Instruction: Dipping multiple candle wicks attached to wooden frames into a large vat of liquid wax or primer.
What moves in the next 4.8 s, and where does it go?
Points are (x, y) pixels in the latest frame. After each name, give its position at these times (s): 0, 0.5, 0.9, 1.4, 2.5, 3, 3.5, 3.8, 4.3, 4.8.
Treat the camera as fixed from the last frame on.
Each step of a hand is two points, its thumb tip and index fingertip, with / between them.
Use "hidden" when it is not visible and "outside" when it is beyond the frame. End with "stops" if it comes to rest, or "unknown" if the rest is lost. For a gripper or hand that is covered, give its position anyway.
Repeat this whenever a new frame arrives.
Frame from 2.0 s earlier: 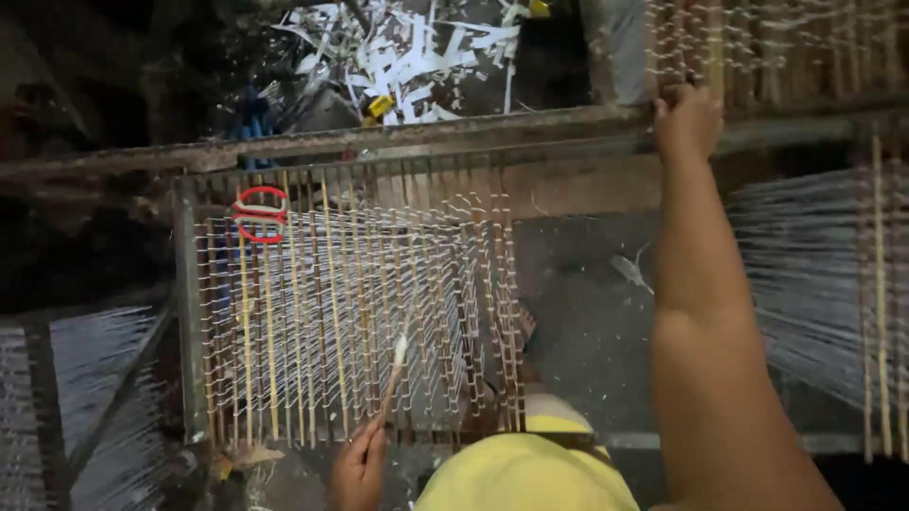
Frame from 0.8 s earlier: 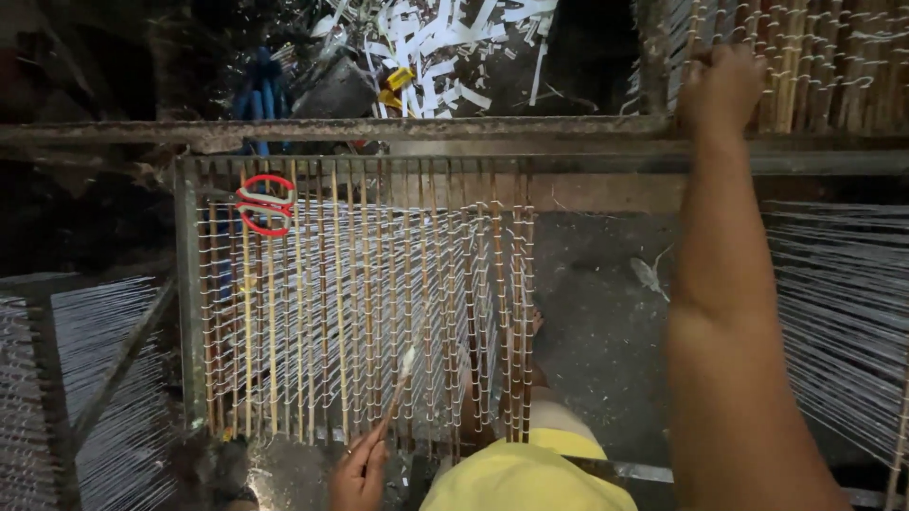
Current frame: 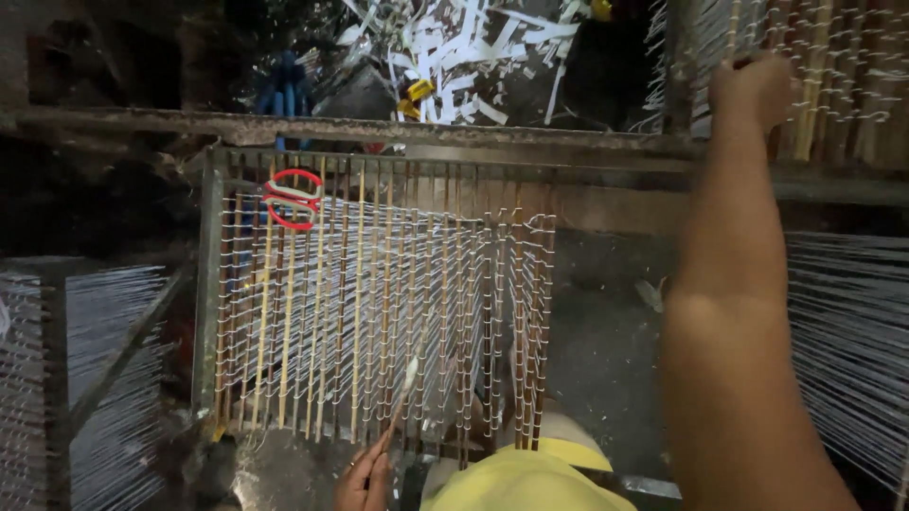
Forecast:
wax-coated wooden stick: (409, 380) (384, 346) outside outside outside outside outside outside outside outside
bunch of three wooden rods with wicks: (753, 21) outside outside outside outside outside outside outside outside outside
left hand: (382, 454)/(387, 434) (358, 413)/(385, 384) outside outside outside outside outside outside outside outside
right hand: (728, 64)/(727, 76) outside outside outside outside outside outside outside outside outside

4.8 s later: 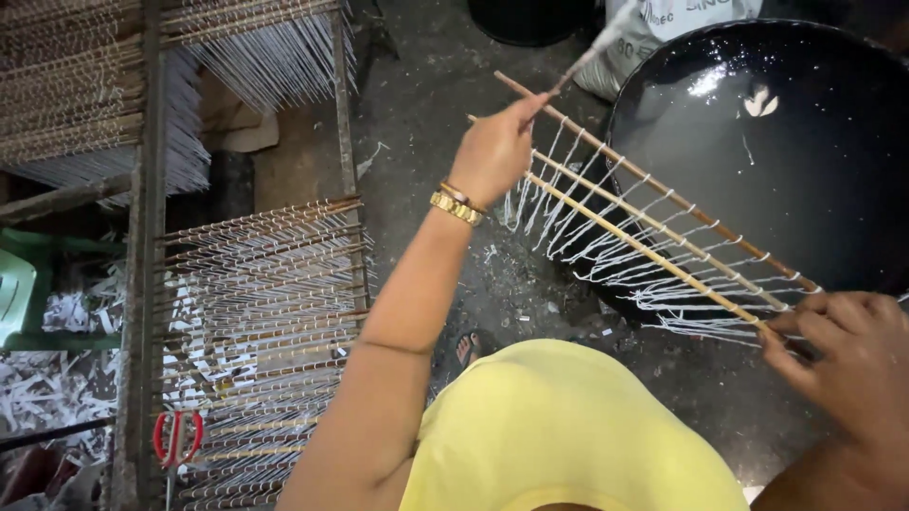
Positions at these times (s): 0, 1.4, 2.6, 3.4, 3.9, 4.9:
wax-coated wooden stick: (604, 40) (677, 77) (870, 180) (739, 121) (475, 240) (471, 300)
bunch of three wooden rods with wicks: (646, 220) (702, 219) (779, 191) outside outside (801, 134)
left hand: (521, 129)/(545, 98) (571, 153)/(602, 106) (672, 206)/(734, 171) (676, 179)/(713, 138) (456, 293)/(457, 281) (457, 346)/(459, 339)
right hand: (768, 333)/(779, 329) (809, 363)/(820, 361) (872, 354)/(891, 354) outside outside (847, 237)/(856, 233)

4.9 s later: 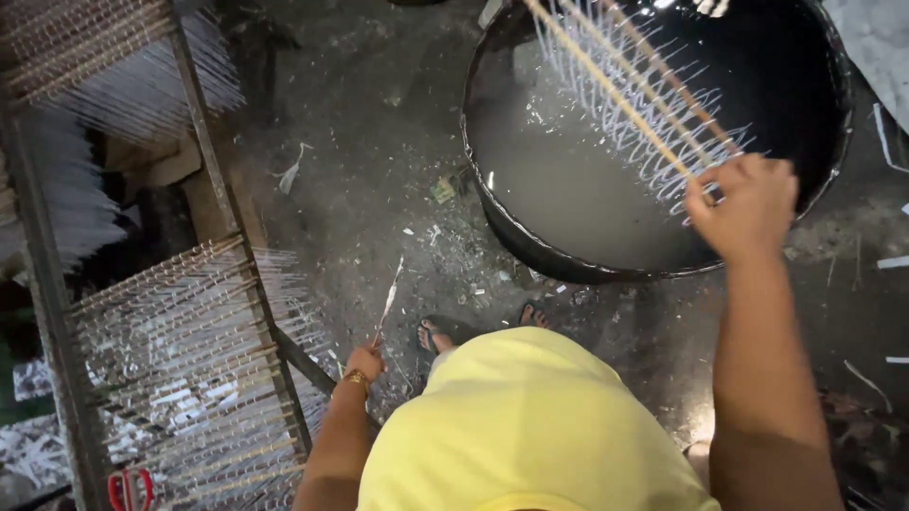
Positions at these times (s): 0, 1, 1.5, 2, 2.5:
wax-coated wooden stick: (389, 301) (402, 321) (401, 322) (396, 320) (517, 180)
bunch of three wooden rods with wicks: (635, 85) (628, 84) (628, 89) (625, 101) (718, 11)
left hand: (380, 350)/(386, 341) (396, 371)/(400, 362) (394, 371)/(401, 365) (385, 362)/(389, 354) (460, 239)/(477, 222)
right hand: (695, 187)/(704, 180) (689, 188)/(697, 183) (689, 191)/(695, 188) (679, 192)/(683, 190) (823, 130)/(836, 118)

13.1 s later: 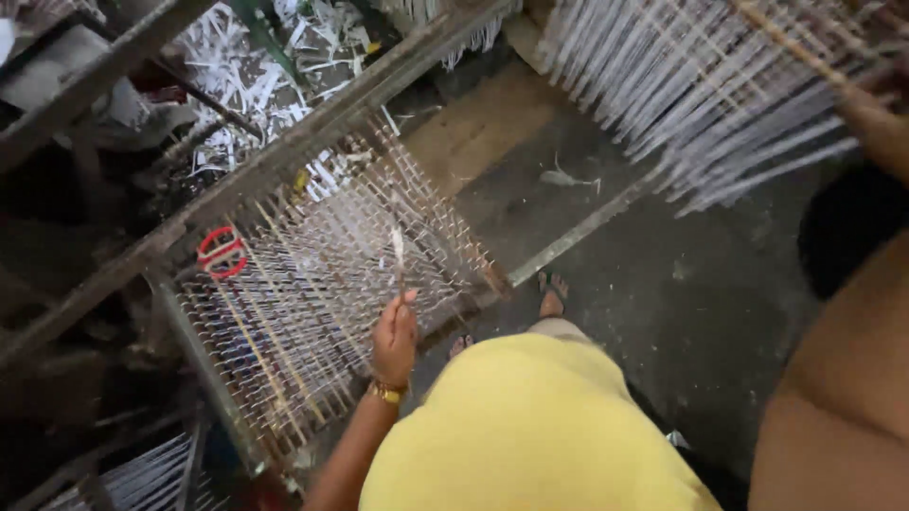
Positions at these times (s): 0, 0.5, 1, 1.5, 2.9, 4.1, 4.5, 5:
wax-coated wooden stick: (398, 248) (451, 228) (457, 229) (468, 218) (449, 247) (418, 301) (411, 302) (411, 288)
bunch of three wooden rods with wicks: (774, 35) (669, 9) (634, 37) (630, 50) (642, 43) stops
left hand: (405, 304)/(414, 288) (460, 288)/(464, 273) (470, 283)/(472, 271) (478, 272)/(479, 260) (455, 302)/(458, 289) (434, 334)/(434, 330) (427, 332)/(427, 330) (426, 321)/(426, 319)
right hand: (826, 54)/(854, 65) (717, 61)/(732, 69) (676, 100)/(685, 111) (672, 109)/(680, 116) (705, 174)/(707, 163) outside outside outside

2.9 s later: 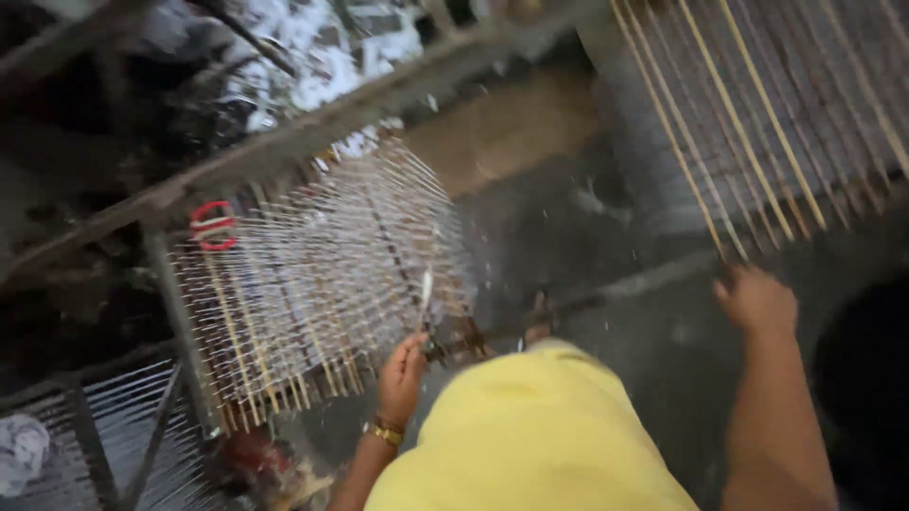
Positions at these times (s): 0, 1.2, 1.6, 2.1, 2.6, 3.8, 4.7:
wax-coated wooden stick: (426, 291) (390, 322) (383, 323) (385, 311) (385, 318) (380, 314) (245, 243)
bunch of three wooden rods with wicks: hidden outside outside outside outside outside (532, 122)
left hand: (415, 351)/(424, 335) (394, 364)/(397, 357) (388, 362)/(390, 356) (388, 353)/(391, 347) (388, 359)/(391, 354) (384, 353)/(391, 348) (258, 289)/(258, 280)
right hand: (714, 286)/(722, 272) (499, 10)/(522, 3) (509, 11)/(518, 7) (509, 13)/outside outside outside (682, 280)/(704, 276)

